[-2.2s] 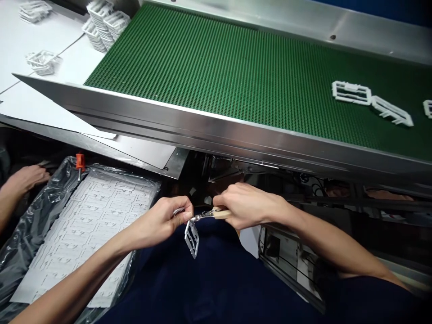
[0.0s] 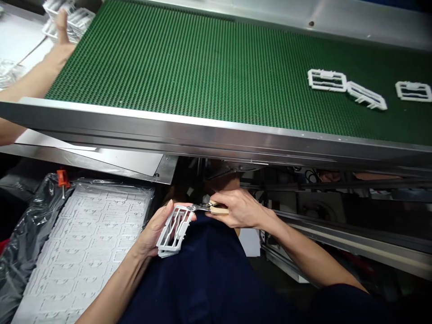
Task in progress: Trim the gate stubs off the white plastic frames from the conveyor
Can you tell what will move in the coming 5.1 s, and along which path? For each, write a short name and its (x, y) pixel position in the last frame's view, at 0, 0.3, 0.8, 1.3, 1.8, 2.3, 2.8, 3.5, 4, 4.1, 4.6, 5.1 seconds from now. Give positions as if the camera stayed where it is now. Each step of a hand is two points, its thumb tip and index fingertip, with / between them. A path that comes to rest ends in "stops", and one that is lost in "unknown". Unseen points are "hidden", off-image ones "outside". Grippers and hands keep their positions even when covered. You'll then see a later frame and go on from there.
side cutters with tan handles: (211, 208) (214, 193) (209, 195) (159, 170) (147, 164) stops
bunch of white plastic frames: (171, 238) (178, 213) (184, 218) (163, 234) (154, 242) (143, 252) (171, 226) (187, 227) (189, 230) stops
small trimming knife: hidden hidden hidden hidden hidden hidden (186, 219) (199, 229) (202, 231) stops
left hand: (177, 201)/(191, 206) (188, 216)/(189, 198) (194, 223)/(193, 200) (157, 210)/(167, 202) (139, 225)/(154, 214) (135, 231)/(147, 220) (184, 226)/(185, 210) (197, 229)/(199, 209) (199, 230)/(202, 214) stops
right hand: (210, 215)/(216, 209) (206, 203)/(211, 203) (200, 204)/(202, 202) (158, 175)/(161, 164) (142, 157)/(146, 145) (141, 157)/(145, 152) (191, 224)/(185, 221) (205, 233)/(198, 231) (208, 235)/(201, 232) (209, 235)/(201, 233) (208, 234)/(201, 231) (209, 236)/(203, 235)

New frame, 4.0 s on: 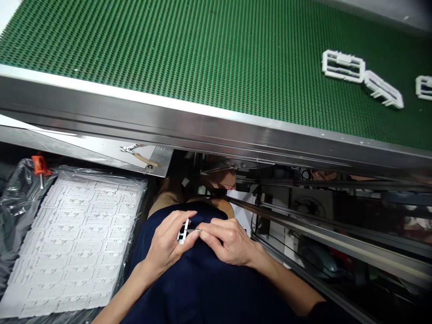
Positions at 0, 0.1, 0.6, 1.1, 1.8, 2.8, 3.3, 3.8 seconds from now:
bunch of white plastic frames: (184, 231) (184, 231) (184, 231) (184, 231) (181, 226) (118, 212) (118, 195) (124, 192)
small trimming knife: (198, 231) (198, 232) (198, 232) (198, 233) (205, 213) hidden hidden hidden
left hand: (195, 231)/(198, 214) (196, 231)/(198, 213) (195, 230)/(198, 216) (196, 232)/(197, 215) (192, 225)/(192, 210) (124, 205)/(126, 204) (129, 189)/(123, 190) (130, 190)/(124, 192)
right hand: (204, 237)/(197, 232) (205, 237)/(197, 234) (204, 236)/(197, 231) (205, 238)/(198, 235) (192, 220)/(195, 221) unknown

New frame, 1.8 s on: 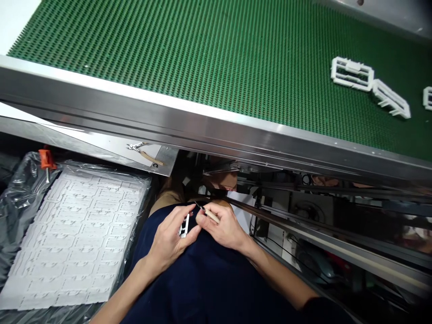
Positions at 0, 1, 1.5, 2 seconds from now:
bunch of white plastic frames: (184, 226) (120, 208) (120, 192) (126, 189)
left hand: (195, 225)/(196, 210) (126, 202)/(128, 201) (131, 186)/(124, 187) (131, 187)/(126, 189)

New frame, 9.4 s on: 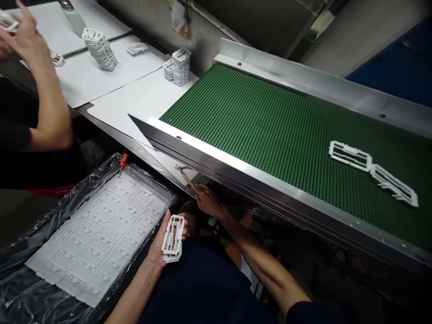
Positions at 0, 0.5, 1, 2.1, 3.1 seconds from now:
bunch of white plastic frames: (173, 238) (179, 239) (173, 244) (195, 228) (198, 224)
left hand: (173, 213)/(184, 214) (183, 214)/(191, 218) (177, 222)/(184, 222) (195, 202)/(206, 204) (197, 206)/(207, 209)
right hand: (197, 195)/(191, 187) (196, 199)/(191, 188) (197, 199)/(191, 188) (198, 200)/(192, 188) (193, 204)/(191, 190)

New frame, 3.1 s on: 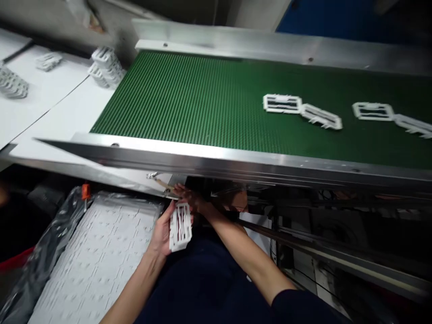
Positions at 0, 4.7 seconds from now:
white plastic frame: (282, 103) (259, 82)
right hand: (174, 209)/(167, 197) (262, 85)/(266, 78)

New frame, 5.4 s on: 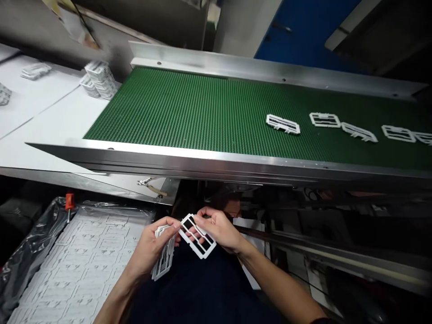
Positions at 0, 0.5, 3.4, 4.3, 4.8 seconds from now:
side cutters with tan handles: (152, 187) (152, 187) (195, 203) (219, 235) (221, 225)
bunch of white plastic frames: (163, 252) (168, 245) (149, 258) (175, 253) (175, 245)
white plastic frame: (197, 236) (196, 230) (168, 277) (197, 261) (195, 252)
left hand: (181, 224)/(180, 230) (184, 219)/(181, 223) (169, 255)/(167, 259) (199, 236)/(192, 244) (197, 226)/(191, 234)
right hand: (197, 215)/(197, 219) (202, 207)/(195, 215) (182, 224)/(171, 215) (238, 240)/(229, 230) (233, 229)/(231, 227)

